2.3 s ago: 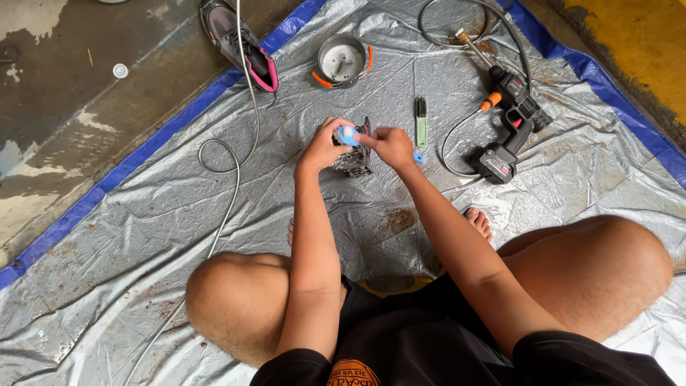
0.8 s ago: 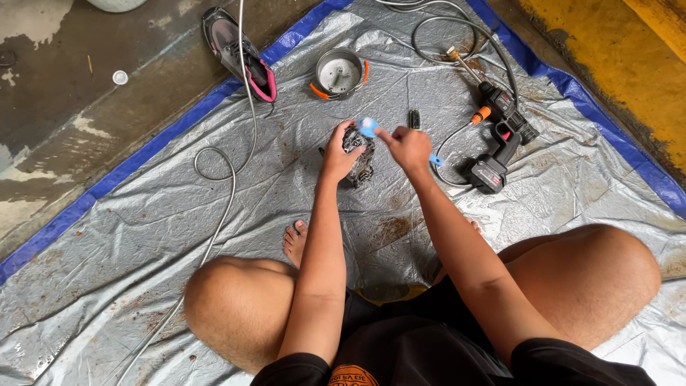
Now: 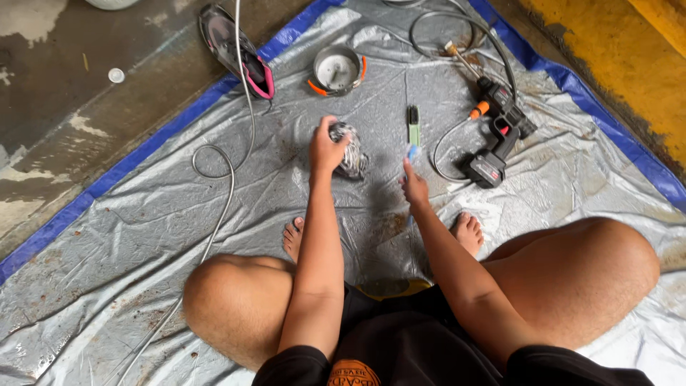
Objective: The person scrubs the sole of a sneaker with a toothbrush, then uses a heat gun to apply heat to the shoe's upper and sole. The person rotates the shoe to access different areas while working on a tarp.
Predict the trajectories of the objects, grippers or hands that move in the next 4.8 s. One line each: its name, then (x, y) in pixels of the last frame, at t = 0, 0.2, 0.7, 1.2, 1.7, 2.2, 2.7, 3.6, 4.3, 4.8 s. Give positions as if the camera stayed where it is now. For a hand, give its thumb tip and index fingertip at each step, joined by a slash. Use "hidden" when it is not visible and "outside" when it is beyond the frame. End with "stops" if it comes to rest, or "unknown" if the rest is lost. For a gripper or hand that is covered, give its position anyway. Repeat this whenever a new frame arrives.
grey and pink sneaker: (348, 152) (350, 147) (378, 151) (378, 182) (372, 178) (351, 135) (352, 134) (374, 156) (374, 168) (375, 164)
blue scrub brush: (411, 169) (397, 180) (413, 172) (419, 178) (415, 163) (392, 116) (367, 87) (399, 165) (394, 174) (401, 178)
left hand: (351, 135)/(337, 120) (340, 132)/(324, 125) (355, 140)/(343, 132) (358, 187)/(368, 136) (355, 188)/(349, 152) (345, 158)/(317, 136) (348, 159)/(327, 135) (362, 183)/(350, 153) (362, 191)/(351, 161) (362, 188)/(352, 161)
right hand: (405, 160)/(400, 181) (381, 154)/(378, 170) (386, 174)/(394, 151) (398, 199)/(390, 167) (392, 179)/(389, 158) (383, 115)/(383, 112) (362, 88)/(349, 75) (383, 152)/(385, 146) (382, 162)/(387, 156) (385, 165)/(390, 159)

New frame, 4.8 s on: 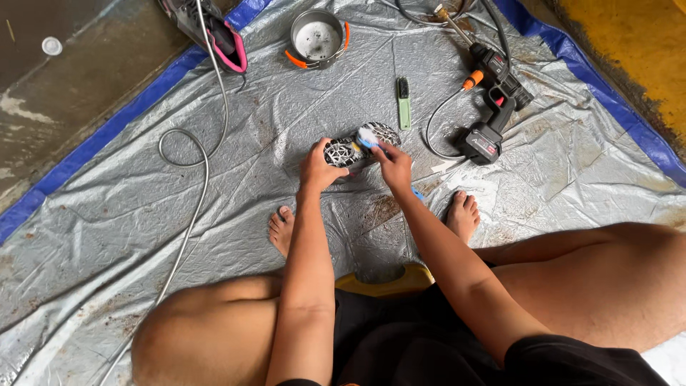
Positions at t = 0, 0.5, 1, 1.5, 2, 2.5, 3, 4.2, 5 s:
left hand: (347, 174)/(335, 146) (346, 176)/(334, 148) (345, 174)/(334, 145) (345, 174)/(333, 146) (346, 174)/(333, 147) (345, 174)/(332, 148) (344, 173)/(330, 147) (354, 158)/(331, 152) (351, 156)/(330, 155)

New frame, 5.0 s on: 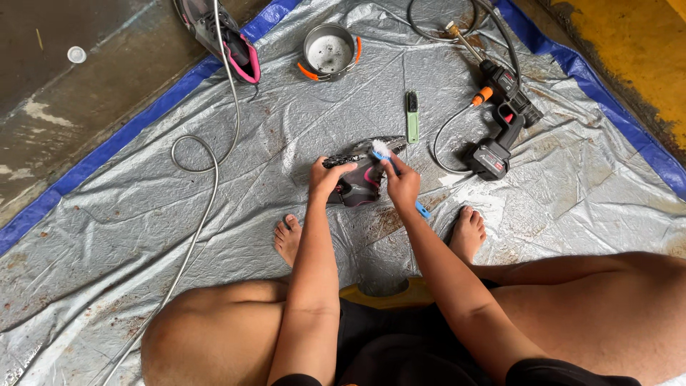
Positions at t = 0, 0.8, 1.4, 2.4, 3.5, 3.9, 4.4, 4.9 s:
grey and pink sneaker: (361, 169) (365, 149) (361, 148) (363, 149) (358, 154) (356, 161) (359, 149) (361, 149)
blue scrub brush: (399, 178) (383, 170) (376, 178) (378, 170) (382, 174) (373, 172) stops
left hand: (359, 168)/(338, 165) (353, 170)/(340, 137) (349, 172)/(338, 138) (351, 173)/(340, 142) (357, 162)/(336, 145) (353, 158)/(333, 152) (350, 167)/(336, 138) (349, 173)/(341, 138)
right hand: (381, 162)/(388, 153) (372, 156)/(373, 154) (361, 165)/(367, 158) (363, 155)/(368, 153) (375, 160)/(376, 157) (359, 158)/(365, 151) (359, 161)/(365, 155) (359, 164)/(365, 161)

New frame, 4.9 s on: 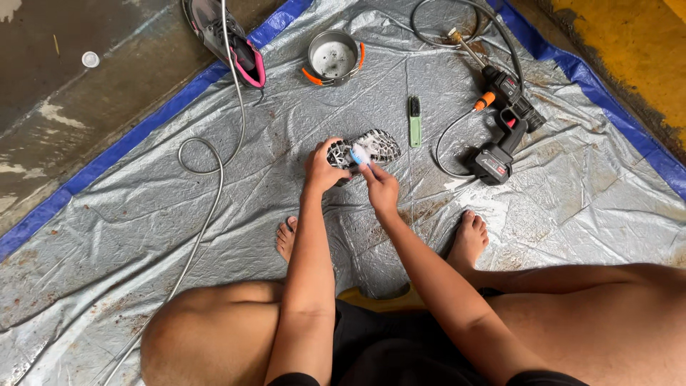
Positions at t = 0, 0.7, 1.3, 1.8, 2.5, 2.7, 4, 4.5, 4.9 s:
blue scrub brush: (374, 178) (371, 178) (365, 163) (375, 169) (372, 166) (374, 170) (386, 178) stops
right hand: (360, 166)/(366, 163) (350, 168)/(357, 158) (341, 150)/(348, 142) (346, 155)/(352, 146) (346, 155)/(349, 145) (345, 158)/(349, 148) (359, 161)/(365, 155) (370, 166)/(375, 161) (362, 164)/(367, 155)

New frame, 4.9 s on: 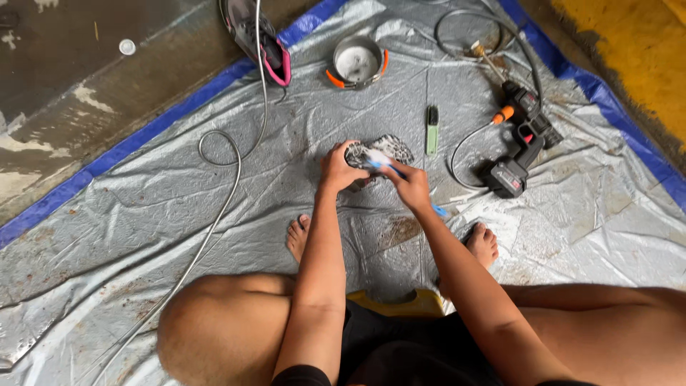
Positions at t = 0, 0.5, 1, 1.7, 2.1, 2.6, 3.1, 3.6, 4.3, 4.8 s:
grey and pink sneaker: (376, 157) (370, 162) (363, 167) (356, 166) (365, 158) (385, 153) (384, 151) (381, 149) (379, 155) (386, 155)
blue scrub brush: (404, 182) (401, 177) (403, 150) (404, 154) (410, 136) (416, 104) (422, 135) (400, 169) (394, 166) (427, 186)
left hand: (367, 175)/(359, 143) (371, 158)/(348, 143) (369, 154)/(350, 148) (366, 155)/(348, 148) (371, 163)/(352, 134) (375, 173)/(373, 135) (368, 168)/(363, 132) (356, 170)/(358, 131) (349, 175)/(353, 137) (362, 154)/(337, 130)
right hand: (379, 167)/(384, 159) (385, 165)/(389, 153) (377, 150)/(377, 137) (393, 156)/(379, 149) (388, 146)/(380, 141) (394, 136)/(394, 141) (399, 140)/(387, 137) (379, 169)/(375, 171) (375, 165)/(372, 149) (421, 168)/(413, 163)

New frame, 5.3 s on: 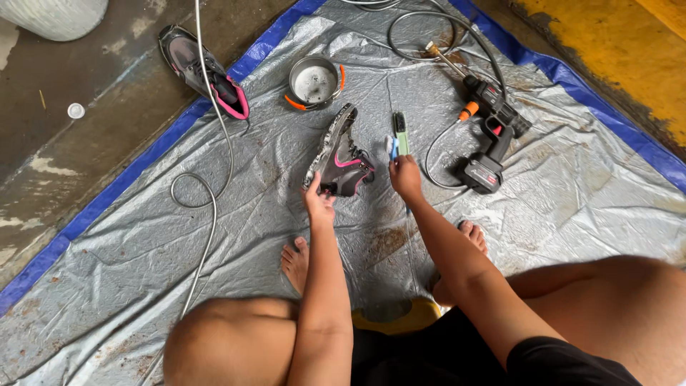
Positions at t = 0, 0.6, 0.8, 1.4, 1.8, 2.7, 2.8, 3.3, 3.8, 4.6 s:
grey and pink sneaker: (340, 157) (355, 120) (358, 127) (382, 144) stops
blue scrub brush: (399, 169) (387, 116) (398, 134) stops
black cordless spray gun with hose: (499, 125) (499, 125) (499, 125) (499, 125) (499, 125) (469, 90) (470, 80) (469, 134) (441, 106) (328, 160)
left hand: (319, 168)/(308, 176) (325, 165)/(326, 169) (330, 166)/(320, 179) (404, 165)/(402, 150) (412, 148)/(408, 137) (398, 118)/(394, 101) (341, 115)/(359, 111) (333, 131)/(339, 124) (349, 117)/(348, 118) (336, 164)/(329, 168)
right hand: (391, 161)/(395, 161) (382, 153)/(382, 152) (392, 152)/(384, 157) (415, 139)/(395, 149) (425, 150)/(432, 149) (449, 106)/(458, 104) (455, 106)/(468, 102) (455, 152)/(465, 142) (430, 125)/(437, 116) (428, 109)/(417, 115)

